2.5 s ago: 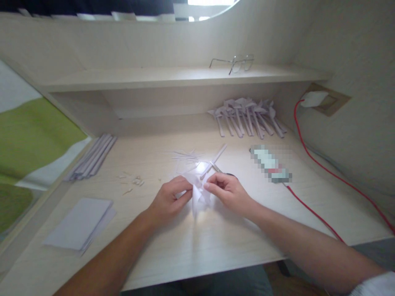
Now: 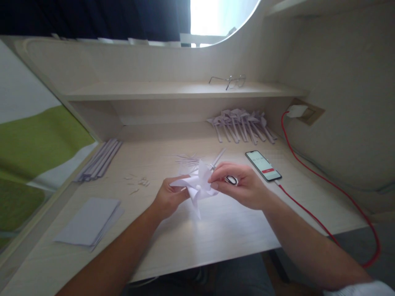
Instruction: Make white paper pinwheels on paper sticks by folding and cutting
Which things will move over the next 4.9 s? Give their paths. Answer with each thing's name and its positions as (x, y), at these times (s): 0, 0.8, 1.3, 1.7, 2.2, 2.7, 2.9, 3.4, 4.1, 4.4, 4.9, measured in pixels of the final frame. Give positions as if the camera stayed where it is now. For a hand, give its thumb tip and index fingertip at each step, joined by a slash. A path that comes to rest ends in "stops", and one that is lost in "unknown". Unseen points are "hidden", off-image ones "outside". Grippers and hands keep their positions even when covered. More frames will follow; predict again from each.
white paper pinwheel: (197, 187) (197, 183) (196, 180) (196, 179) (196, 182) (198, 180) (196, 180) (194, 185) stops
left hand: (197, 190)/(200, 186) (196, 189)/(194, 189) (197, 185)/(194, 188) (197, 186)/(198, 184) (198, 188)/(201, 184) (198, 186)/(195, 186) (197, 187)/(197, 191) (198, 193)/(199, 192) (201, 192)/(203, 190) (204, 194)/(204, 194) (201, 193)/(204, 190)
right hand: (213, 184)/(210, 184) (211, 179)/(210, 176) (210, 180)/(208, 180) (205, 182)/(203, 179) (202, 186)/(202, 185) (218, 172)/(211, 166) (218, 177)/(213, 172) (207, 183)/(207, 187) (205, 184)/(207, 189) (206, 187)/(208, 191) (202, 185)/(206, 179)

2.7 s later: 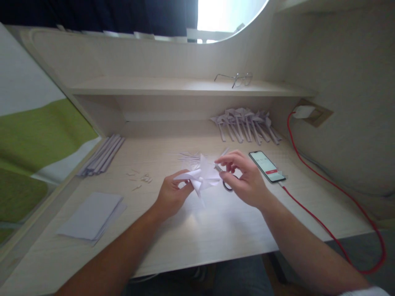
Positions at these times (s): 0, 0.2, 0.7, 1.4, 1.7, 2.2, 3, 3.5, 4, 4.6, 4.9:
left hand: (202, 185)/(199, 185) (201, 185)/(200, 189) (202, 192)/(203, 191) (205, 191)/(207, 189) (207, 193)/(207, 193) (205, 192)/(208, 189) (202, 184)/(201, 180) (205, 188)/(202, 193) (199, 183)/(199, 189) (200, 186)/(202, 172) (198, 183)/(201, 179)
right hand: (222, 172)/(216, 165) (222, 176)/(217, 170) (212, 182)/(212, 186) (210, 183)/(212, 188) (210, 186)/(212, 190) (206, 184)/(211, 178) (219, 175)/(217, 170) (221, 170)/(215, 169) (205, 182)/(205, 182) (207, 181)/(207, 184) (205, 182)/(206, 186)

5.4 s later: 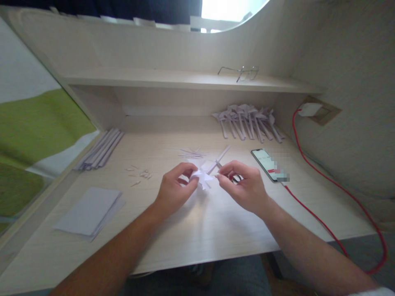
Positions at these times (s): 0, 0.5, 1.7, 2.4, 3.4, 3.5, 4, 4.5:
white paper pinwheel: (203, 175) (200, 173) (207, 191) (200, 192) (197, 187) (197, 187) (198, 181) (197, 182)
small wooden pin: (215, 176) (216, 166) (206, 179) (205, 180) (209, 177) (209, 177) (206, 180) (204, 179)
left hand: (197, 178)/(198, 173) (196, 173)/(191, 167) (200, 181)/(203, 180) (201, 182)/(202, 176) (203, 182)/(203, 179) stops
right hand: (219, 176)/(219, 177) (218, 167)/(219, 166) (211, 178)/(211, 179) (209, 180)/(209, 180) (212, 178)/(212, 180) (212, 178)/(213, 180) (211, 182)/(210, 180) (207, 182)/(207, 182)

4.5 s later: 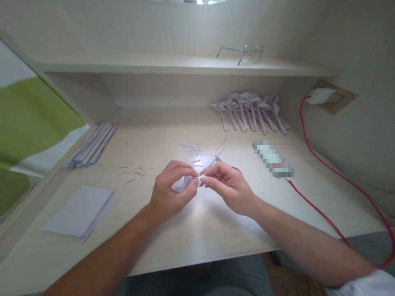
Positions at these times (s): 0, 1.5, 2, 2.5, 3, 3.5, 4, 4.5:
white paper pinwheel: (192, 180) (199, 186) (198, 183) (197, 181) (193, 180) stops
left hand: (196, 180)/(200, 178) (191, 173)/(198, 174) (196, 177)/(202, 174) (197, 179)/(205, 172) (194, 179)/(198, 178) (196, 177)/(200, 177) (196, 178)/(198, 178) (184, 168)/(189, 164)

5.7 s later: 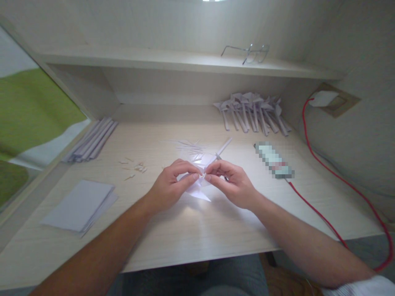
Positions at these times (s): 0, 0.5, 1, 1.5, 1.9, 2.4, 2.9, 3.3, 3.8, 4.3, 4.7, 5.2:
white paper pinwheel: (199, 184) (198, 183) (197, 183) (198, 176) (199, 169) (199, 169) (195, 173) (196, 172) (196, 172) (194, 173) stops
left hand: (199, 176)/(203, 179) (199, 176)/(202, 179) (200, 177)/(203, 180) (192, 169)/(192, 164) (191, 163)/(185, 163) (189, 166)/(186, 165) (192, 170)/(195, 170) (194, 176)/(198, 177) (195, 177)/(201, 179) (193, 179)/(202, 173) (185, 169)/(189, 159) (191, 171)/(194, 163)
right hand: (207, 177)/(206, 176) (207, 175)/(206, 175) (208, 178)/(205, 179) (208, 175)/(207, 175) (212, 166)/(212, 166) (212, 168)/(211, 168) (207, 172)/(208, 171) (205, 177)/(205, 176) (204, 182)/(203, 171) (205, 184)/(199, 180) (205, 179)/(206, 172) (203, 185)/(200, 183)

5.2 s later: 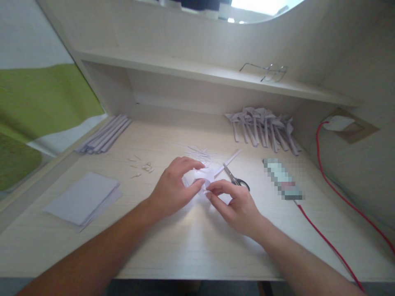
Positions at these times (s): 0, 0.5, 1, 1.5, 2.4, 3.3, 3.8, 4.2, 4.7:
white paper pinwheel: (201, 178) (207, 180) (209, 182) (209, 188) (202, 196) (214, 178) stops
left hand: (200, 179)/(205, 171) (199, 176)/(203, 174) (205, 184)/(210, 188) (207, 185)/(210, 186) (206, 188)/(205, 189) (209, 189)/(217, 181) (215, 190)/(219, 187) (214, 188)/(218, 188) (216, 188)/(215, 188)
right hand: (211, 195)/(207, 192) (211, 190)/(211, 187) (213, 186)/(214, 185) (213, 190)/(213, 187) (210, 200)/(205, 191) (222, 184)/(218, 181) (220, 187)/(213, 184) (221, 188)/(219, 187) (222, 189)/(219, 189)

